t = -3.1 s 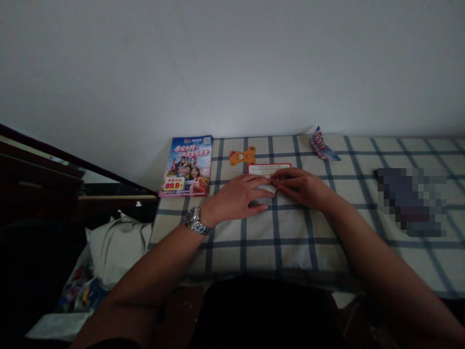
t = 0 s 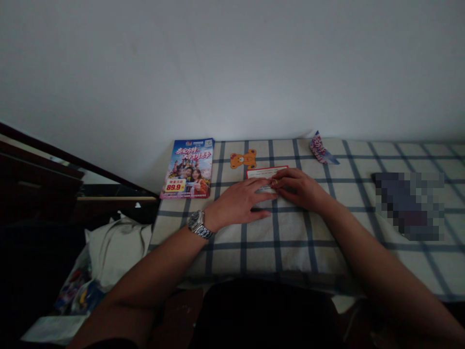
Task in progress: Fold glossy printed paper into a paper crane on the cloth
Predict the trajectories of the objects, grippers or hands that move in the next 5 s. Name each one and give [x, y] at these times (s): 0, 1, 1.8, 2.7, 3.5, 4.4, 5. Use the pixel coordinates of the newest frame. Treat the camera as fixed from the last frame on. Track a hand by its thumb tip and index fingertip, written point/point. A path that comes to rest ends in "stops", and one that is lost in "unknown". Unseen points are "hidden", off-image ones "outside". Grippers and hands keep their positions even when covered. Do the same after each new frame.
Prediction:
left hand: [269, 214]/[278, 197] [270, 215]/[278, 197] [270, 215]/[277, 197] [270, 215]/[277, 197] [269, 214]/[277, 197] [264, 203]/[271, 190] [264, 204]/[271, 191]
right hand: [278, 191]/[273, 190] [281, 190]/[279, 189] [288, 176]/[289, 174] [292, 173]/[294, 174] [278, 187]/[277, 188] [274, 195]/[276, 191] [276, 195]/[276, 192]

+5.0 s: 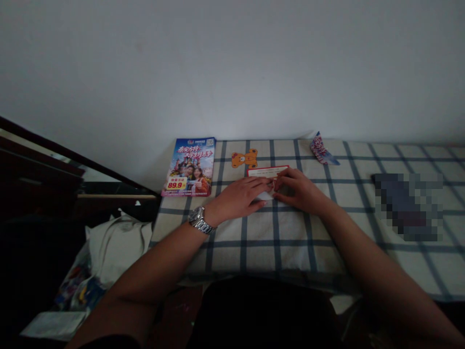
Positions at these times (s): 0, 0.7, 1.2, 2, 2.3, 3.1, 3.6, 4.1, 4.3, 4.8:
left hand: [264, 203]/[272, 190] [265, 204]/[272, 191] [264, 202]/[272, 189] [258, 199]/[267, 191] [259, 197]/[267, 193] [259, 201]/[262, 200] [261, 191]/[264, 182] [262, 187]/[263, 176] stops
right hand: [276, 195]/[276, 192] [274, 196]/[276, 191] [276, 189]/[272, 185] [278, 195]/[269, 188] [279, 195]/[269, 187] [278, 200]/[270, 196] [277, 202]/[269, 196] stops

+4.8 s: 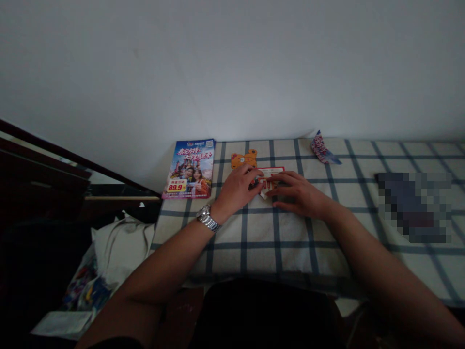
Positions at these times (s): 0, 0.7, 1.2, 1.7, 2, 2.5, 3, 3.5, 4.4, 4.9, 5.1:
left hand: [262, 184]/[263, 176] [263, 184]/[261, 178] [263, 195]/[268, 189] [263, 199]/[272, 186] [263, 198]/[271, 187] [262, 198]/[272, 187] stops
right hand: [275, 205]/[266, 196] [274, 202]/[265, 195] [279, 199]/[269, 192] [278, 194]/[269, 182] [279, 194]/[269, 184] [278, 194]/[270, 183] [278, 193]/[269, 184] [279, 193]/[267, 184] stops

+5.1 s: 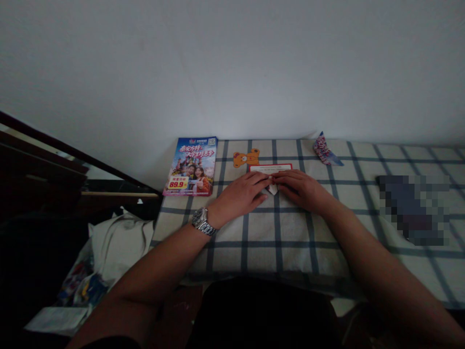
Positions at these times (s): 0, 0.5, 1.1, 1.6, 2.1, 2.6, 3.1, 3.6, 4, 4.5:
left hand: [267, 197]/[275, 183] [267, 196]/[273, 184] [266, 197]/[272, 184] [266, 197]/[272, 185] [264, 201]/[273, 192] [263, 203]/[272, 196] [265, 206]/[275, 196] stops

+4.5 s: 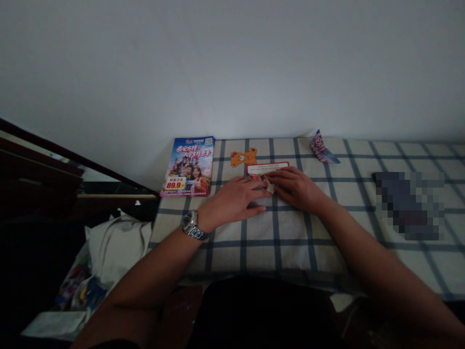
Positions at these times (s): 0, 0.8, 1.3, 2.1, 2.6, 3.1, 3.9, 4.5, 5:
left hand: [264, 209]/[272, 197] [264, 206]/[271, 193] [264, 206]/[271, 195] [263, 203]/[270, 192] [262, 202]/[270, 194] [262, 200]/[269, 196] [263, 194]/[269, 191] [259, 190]/[265, 188] [254, 185]/[260, 181]

